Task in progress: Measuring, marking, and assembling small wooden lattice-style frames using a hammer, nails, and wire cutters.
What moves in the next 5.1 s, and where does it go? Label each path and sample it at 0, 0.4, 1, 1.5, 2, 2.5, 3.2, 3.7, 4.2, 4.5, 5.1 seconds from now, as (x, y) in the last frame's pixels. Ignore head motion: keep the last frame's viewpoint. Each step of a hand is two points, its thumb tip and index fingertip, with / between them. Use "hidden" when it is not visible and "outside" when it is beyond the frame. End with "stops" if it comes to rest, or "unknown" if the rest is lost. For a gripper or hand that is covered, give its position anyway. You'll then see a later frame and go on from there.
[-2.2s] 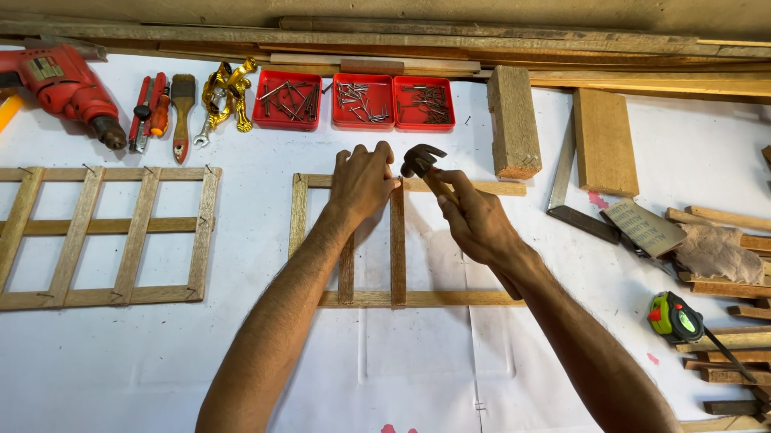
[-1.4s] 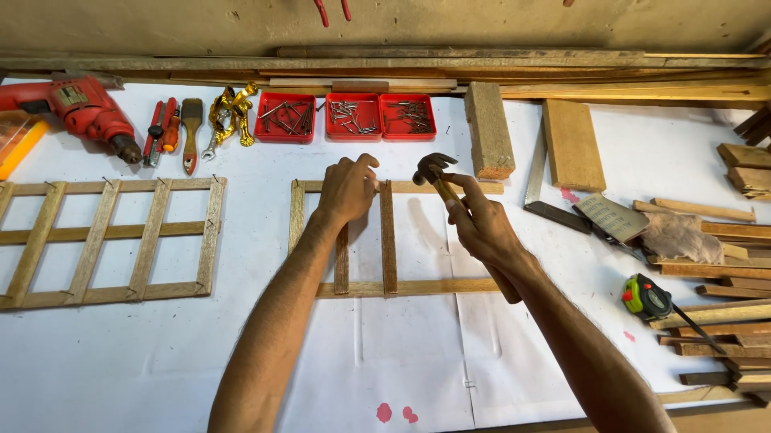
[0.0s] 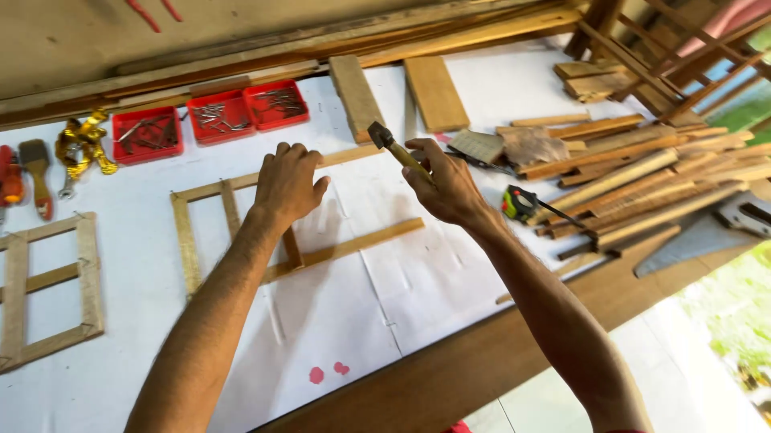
claw hammer with wooden handle: (410, 162) (491, 219) (518, 256) stops
green and black tape measure: (519, 203) (519, 203) (515, 206) (506, 179) (360, 207) (318, 215) (303, 215) (308, 216) (307, 218) (309, 218) (348, 200)
left hand: (328, 182)/(318, 165) (447, 211)/(454, 189) (483, 209)/(486, 198) (477, 174)/(476, 156) (304, 215)/(298, 200) (203, 244)/(170, 235) (193, 244)/(170, 244) (193, 237)/(173, 240) (194, 240)/(175, 243) (196, 241)/(176, 243) (254, 219)/(222, 202)
right hand: (407, 171)/(409, 145) (488, 226)/(497, 215) (506, 216)/(526, 184) (506, 193)/(517, 155) (337, 220)/(334, 200) (291, 226)/(310, 224) (275, 227)/(291, 219) (280, 227)/(295, 220) (282, 227)/(296, 218) (283, 227)/(296, 221) (331, 206)/(332, 202)

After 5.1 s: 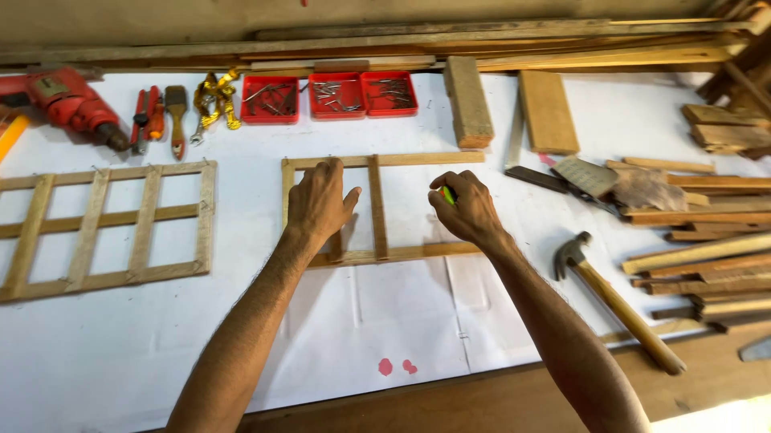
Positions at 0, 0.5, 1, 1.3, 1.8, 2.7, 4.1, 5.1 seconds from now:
green and black tape measure: (447, 195) (583, 233) (610, 233) (604, 232) (604, 231) (380, 206) (383, 234) (586, 238)
left hand: (358, 192)/(334, 170) (552, 227)/(543, 202) (600, 239)/(596, 216) (593, 232)/(588, 210) (590, 230)/(583, 210) (358, 224)/(347, 216) (288, 260)/(279, 255) (577, 238)/(596, 223)
right hand: (435, 197)/(435, 193) (588, 238)/(608, 222) (616, 235)/(643, 220) (607, 234)/(627, 219) (607, 239)/(631, 215) (364, 238)/(372, 209) (363, 253)/(356, 243) (586, 246)/(604, 228)

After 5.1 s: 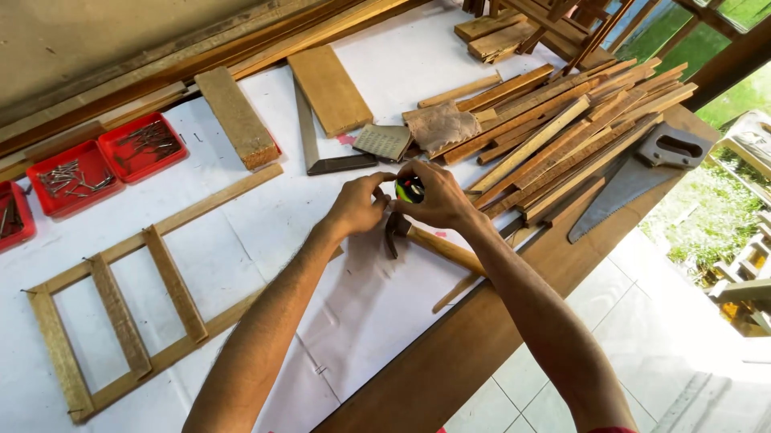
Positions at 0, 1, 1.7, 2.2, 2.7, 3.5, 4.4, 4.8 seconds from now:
green and black tape measure: (410, 189) (401, 202) stops
left hand: (386, 199)/(396, 176) (87, 335)/(72, 308) (109, 404)/(85, 389) (102, 400)/(81, 393) (105, 402)/(82, 394) (38, 318)/(29, 308) (114, 194)/(111, 188) (116, 191)/(113, 187)
right hand: (393, 205)/(402, 179) (135, 307)/(129, 287) (114, 405)/(82, 372) (106, 396)/(96, 380) (107, 398)/(97, 382) (150, 274)/(140, 241) (165, 169)/(163, 167) (162, 174)/(165, 173)

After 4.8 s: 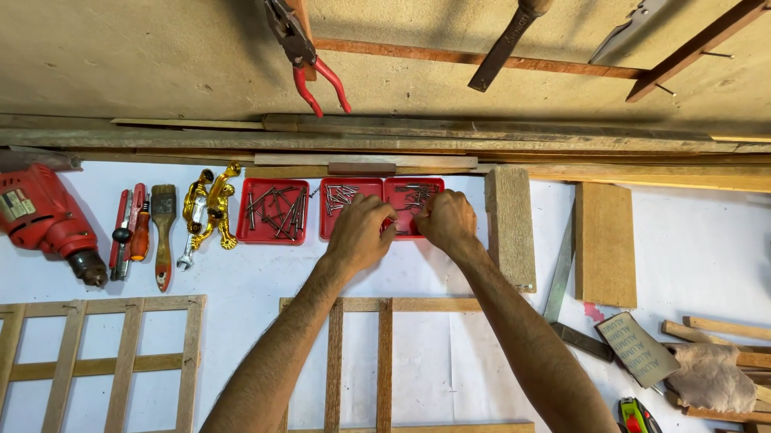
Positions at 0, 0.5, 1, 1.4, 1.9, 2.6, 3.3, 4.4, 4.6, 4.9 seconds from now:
red-handled pliers: (307, 60) (307, 60) (307, 60) (307, 60) (307, 60) (307, 60) (307, 60) (295, 73) (280, 65) (289, 98)
small metal nail: hidden (428, 201) (457, 261) outside outside outside (293, 198) hidden hidden hidden
left hand: (393, 229)/(391, 221) (393, 228)/(392, 216) (442, 295)/(440, 251) outside outside outside (290, 204)/(287, 195) (297, 111)/(296, 107) (286, 114)/(284, 108) (290, 158)/(293, 146)
right hand: (424, 213)/(426, 212) (435, 203)/(434, 209) (476, 265)/(471, 240) outside outside outside (356, 214)/(357, 195) (329, 93)/(331, 84) (319, 94)/(323, 82) (333, 140)/(340, 122)

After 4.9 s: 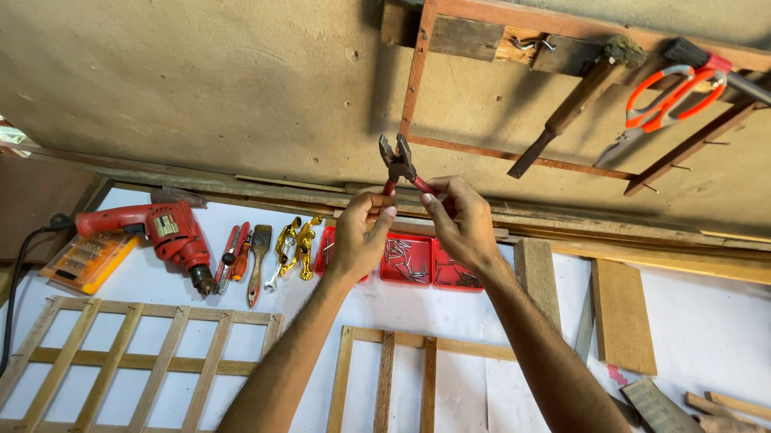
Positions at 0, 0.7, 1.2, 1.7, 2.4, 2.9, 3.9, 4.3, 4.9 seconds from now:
red-handled pliers: (402, 171) (575, 393) outside outside outside outside (452, 383) (426, 286) (472, 321)
small metal nail: hidden hidden outside outside outside outside (374, 326) (381, 250) (418, 280)
left hand: (392, 209)/(393, 202) (506, 424)/(502, 408) outside outside/(239, 429) outside outside (375, 333)/(378, 319) (378, 256)/(382, 247) (415, 282)/(420, 271)
right hand: (426, 197)/(429, 187) (545, 430)/(511, 388) outside outside outside outside (445, 386)/(446, 407) (427, 285)/(422, 297) (476, 319)/(473, 344)

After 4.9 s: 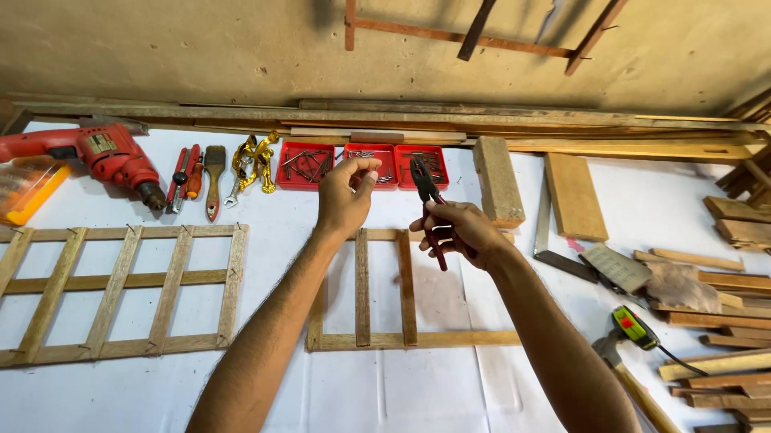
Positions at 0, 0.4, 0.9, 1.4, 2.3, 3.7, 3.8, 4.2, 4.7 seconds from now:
red-handled pliers: (430, 202) (436, 255) (294, 317) (264, 251) (280, 299) stops
small metal nail: (378, 171) (391, 195) (241, 251) (205, 238) (310, 253) (554, 311) (524, 312) (437, 313) (350, 335)
left hand: (375, 172)/(379, 162) (386, 198)/(388, 186) (240, 259)/(237, 252) (207, 243)/(213, 247) (309, 255)/(303, 252) (559, 316)/(542, 295) (529, 317)/(512, 298) (436, 323)/(427, 313) (354, 337)/(350, 331)
right hand: (434, 202)/(433, 224) (442, 263)/(430, 274) (299, 323)/(300, 330) (268, 250)/(270, 268) (316, 252)/(309, 264) (563, 305)/(553, 305) (532, 303)/(524, 306) (446, 307)/(443, 316) (380, 349)/(372, 333)

